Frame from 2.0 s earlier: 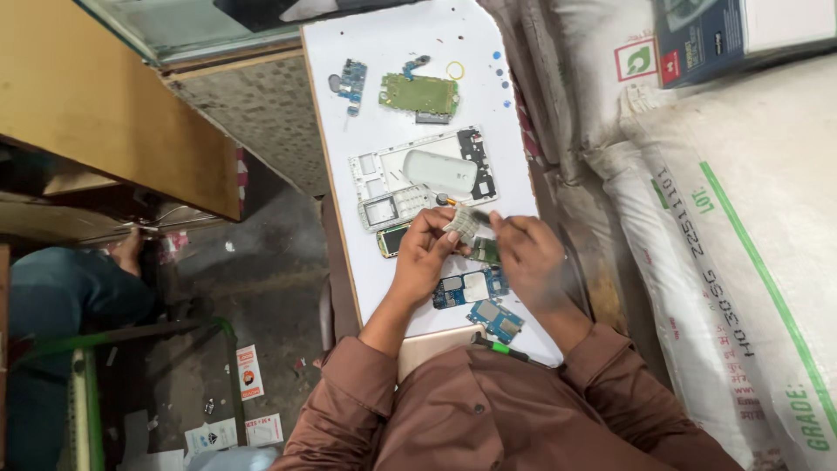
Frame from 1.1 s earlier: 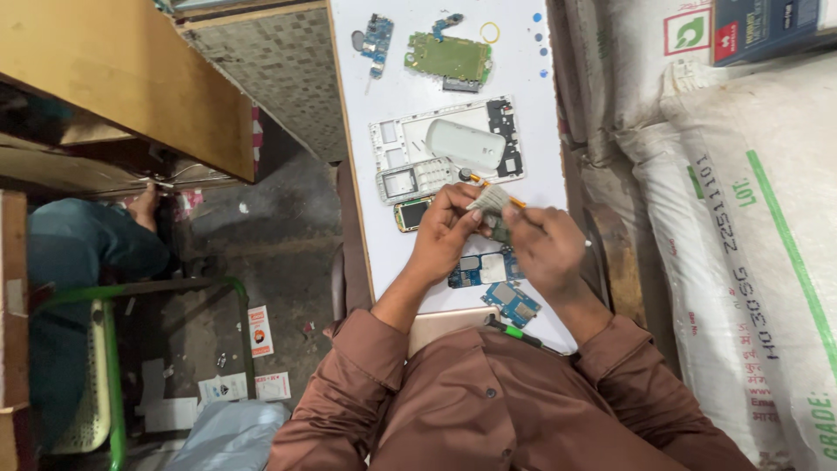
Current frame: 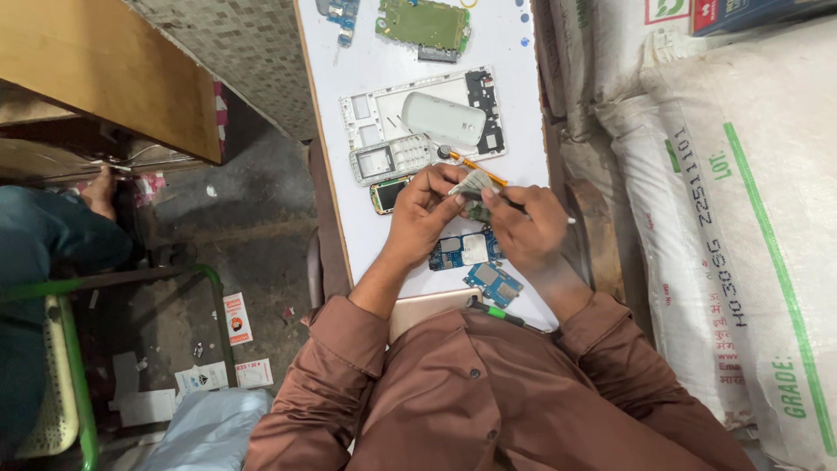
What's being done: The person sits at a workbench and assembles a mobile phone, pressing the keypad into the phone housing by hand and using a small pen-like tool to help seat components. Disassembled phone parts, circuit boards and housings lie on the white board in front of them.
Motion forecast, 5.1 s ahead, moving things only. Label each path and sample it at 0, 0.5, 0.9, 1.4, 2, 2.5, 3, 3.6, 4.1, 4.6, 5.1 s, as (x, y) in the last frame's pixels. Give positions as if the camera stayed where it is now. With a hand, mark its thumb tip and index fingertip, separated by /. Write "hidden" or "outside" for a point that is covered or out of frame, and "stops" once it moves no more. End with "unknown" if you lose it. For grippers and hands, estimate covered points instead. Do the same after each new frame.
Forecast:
white rubber phone keypad: (472, 186) (383, 256) (241, 397) outside outside outside outside outside outside outside outside
small black pen-like brush: (521, 207) (413, 291) (284, 458) outside outside outside outside outside outside outside outside
left hand: (462, 195)/(453, 196) (375, 273)/(362, 269) (242, 410)/(225, 413) outside outside outside outside outside outside outside outside
right hand: (490, 205)/(479, 191) (385, 287)/(384, 293) (258, 436)/(240, 444) outside outside outside outside outside outside outside outside

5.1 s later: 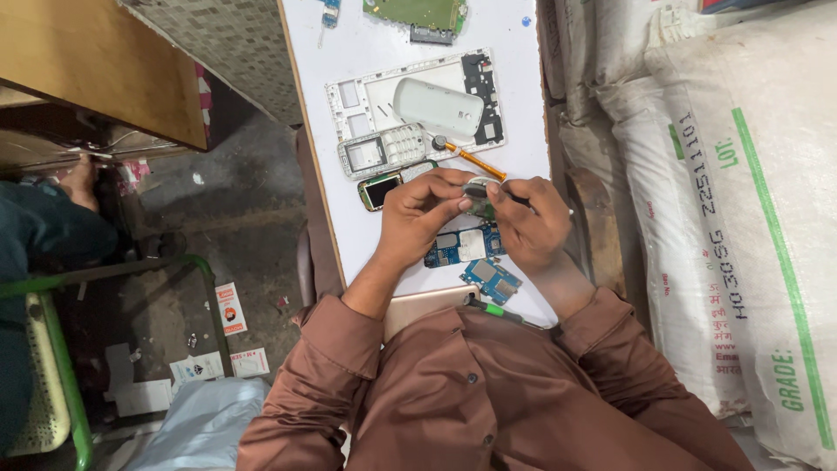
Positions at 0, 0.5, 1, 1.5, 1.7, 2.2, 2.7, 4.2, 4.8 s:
white rubber phone keypad: (476, 187) (474, 182) (479, 156) (480, 150) (473, 150) (440, 146) (426, 112) (456, 131) (459, 124)
small black pen-like brush: (515, 199) (515, 190) (547, 156) (523, 143) (515, 140) (489, 143) (490, 111) (486, 114) (503, 123)
left hand: (465, 205)/(462, 201) (459, 195)/(457, 192) (463, 163)/(462, 158) (466, 154)/(464, 150) (462, 155)/(459, 150) (427, 147)/(420, 149) (410, 110)/(401, 110) (456, 139)/(452, 129) (465, 133)/(462, 122)
right hand: (493, 196)/(486, 184) (502, 192)/(484, 177) (536, 161)/(525, 141) (509, 143)/(501, 123) (502, 143)/(490, 121) (482, 146)/(462, 124) (492, 114)/(475, 89) (474, 119)/(467, 98) (490, 126)/(484, 108)

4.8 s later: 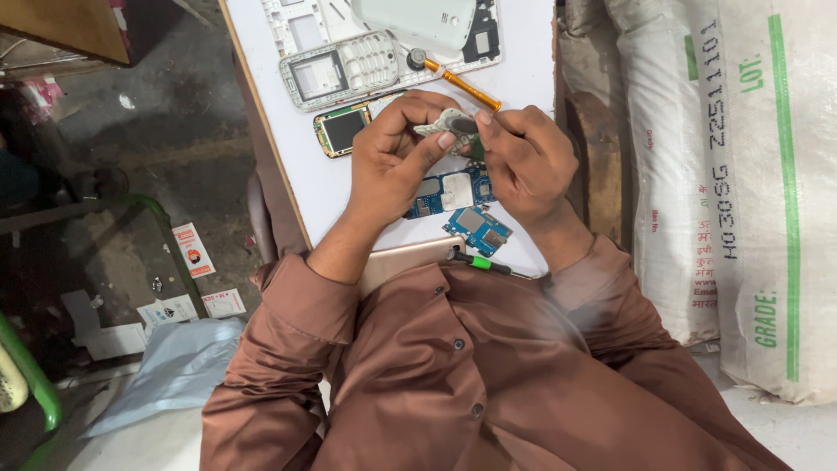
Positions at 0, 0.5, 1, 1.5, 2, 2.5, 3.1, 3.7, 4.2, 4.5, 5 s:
white rubber phone keypad: (442, 124) (441, 119) (409, 151) (399, 169) (420, 191) (404, 171) (417, 140) (437, 122) (452, 94) (460, 96) (469, 91)
small black pen-like brush: (504, 131) (517, 135) (471, 164) (463, 177) (465, 189) (458, 175) (475, 146) (482, 122) (524, 113) (546, 116) (535, 112)
left hand: (449, 139)/(446, 122) (444, 126)/(442, 119) (414, 161)/(415, 148) (403, 175)/(401, 165) (422, 194)/(419, 183) (401, 174)/(398, 164) (416, 146)/(412, 137) (440, 125)/(434, 118) (450, 97)/(447, 89) (457, 98)/(457, 91) (468, 101)/(463, 93)
right hand: (485, 129)/(479, 113) (498, 142)/(494, 120) (456, 161)/(442, 150) (447, 166)/(434, 163) (445, 180)/(435, 177) (445, 167)/(429, 163) (465, 139)/(450, 133) (462, 117)/(454, 107) (512, 110)/(500, 94) (537, 115)/(533, 93) (523, 116)/(512, 95)

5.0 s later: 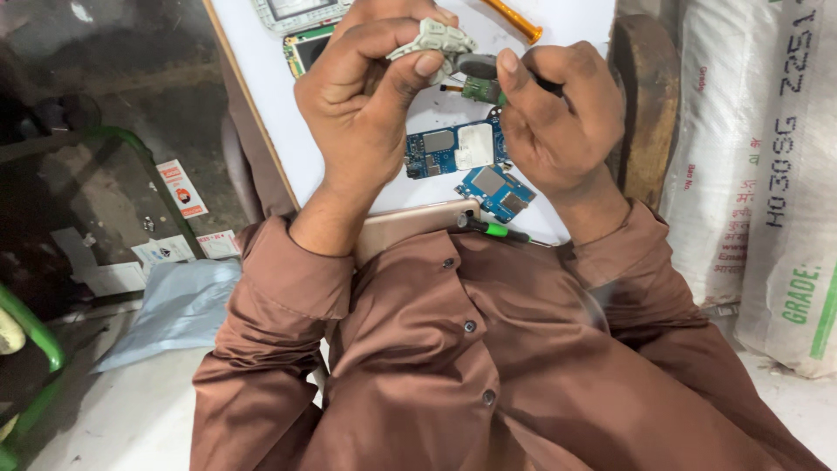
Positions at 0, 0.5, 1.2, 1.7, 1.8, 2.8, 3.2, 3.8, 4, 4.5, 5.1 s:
white rubber phone keypad: (434, 43) (444, 24) (447, 35) (438, 68) (439, 76) (451, 161) (424, 187) (460, 196) (448, 192) (453, 196) (455, 198)
small black pen-like brush: (531, 79) (533, 66) (520, 59) (519, 77) (519, 85) (533, 165) (525, 195) (546, 205) (534, 207) (544, 217) (539, 205)
left hand: (434, 59)/(426, 47) (437, 45)/(442, 21) (441, 64)/(419, 41) (437, 80)/(424, 69) (434, 84)/(424, 74) (439, 150)/(429, 142) (410, 186)/(396, 171) (449, 193)/(438, 185) (439, 193)/(430, 174) (443, 188)/(435, 185) (456, 199)/(439, 193)
right hand: (516, 79)/(497, 54) (520, 68)/(502, 34) (506, 54)/(496, 22) (503, 64)/(492, 39) (503, 73)/(489, 49) (513, 153)/(501, 146) (510, 177)/(497, 177) (517, 183)/(513, 189) (509, 188)/(502, 193) (512, 199)/(510, 196) (506, 183)/(505, 185)

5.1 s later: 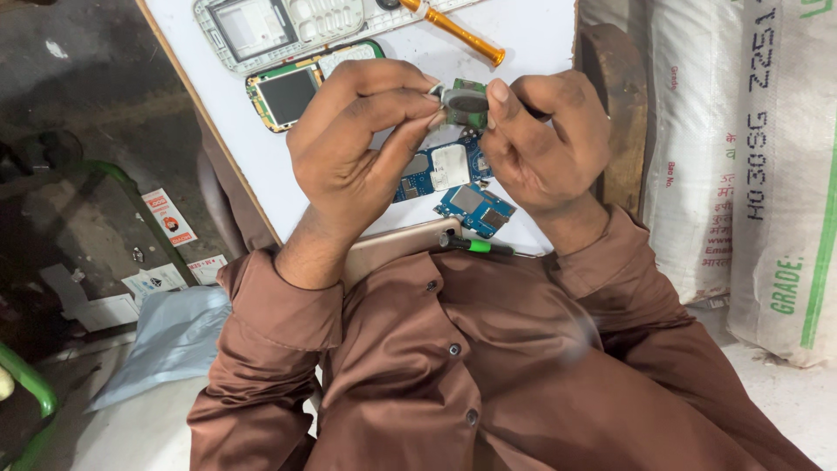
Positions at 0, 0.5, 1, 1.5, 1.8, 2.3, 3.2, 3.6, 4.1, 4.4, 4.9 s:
white rubber phone keypad: (438, 105) (461, 130) (489, 153) (507, 118) (517, 104) (518, 101) (533, 62) (543, 61) (498, 37) (486, 30) (513, 54)
small black pen-like brush: (523, 111) (543, 131) (566, 138) (578, 108) (585, 96) (594, 97) (625, 70) (613, 66) (586, 47) (595, 37) (604, 63)
left hand: (440, 108)/(422, 98) (458, 138)/(449, 129) (477, 145)/(467, 136) (504, 122)/(492, 99) (513, 116)/(499, 97) (530, 106)/(505, 86) (546, 78)/(514, 65) (559, 83)/(521, 70) (507, 57)/(474, 46) (486, 43)/(457, 36) (529, 83)/(482, 67)
right hand: (490, 100)/(487, 84) (511, 115)/(516, 97) (543, 125)/(551, 111) (551, 103)/(562, 82) (557, 86)/(567, 64) (557, 84)/(569, 70) (581, 64)/(602, 41) (570, 63)/(585, 38) (548, 38)/(558, 19) (556, 37)/(566, 6) (559, 54)/(574, 32)

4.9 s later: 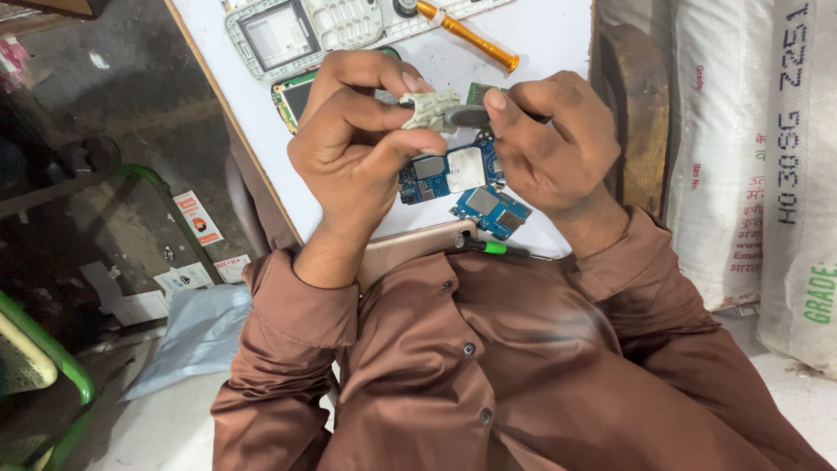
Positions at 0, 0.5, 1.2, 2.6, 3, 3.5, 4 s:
white rubber phone keypad: (432, 111) (459, 125) (454, 146) (432, 168) (435, 167) (455, 188) (455, 162)
small black pen-like brush: (523, 116) (514, 131) (518, 149) (511, 167) (507, 183) (508, 180) (504, 188)
left hand: (448, 138)/(404, 123) (481, 167)/(435, 147) (466, 185)/(423, 170) (450, 216)/(438, 171) (434, 188)/(425, 180) (461, 200)/(442, 200) (420, 181)/(445, 163)
right hand: (488, 104)/(485, 93) (474, 133)/(473, 121) (484, 147)/(480, 139) (492, 155)/(482, 138) (471, 171)/(463, 164) (481, 171)/(468, 163) (477, 181)/(456, 182)

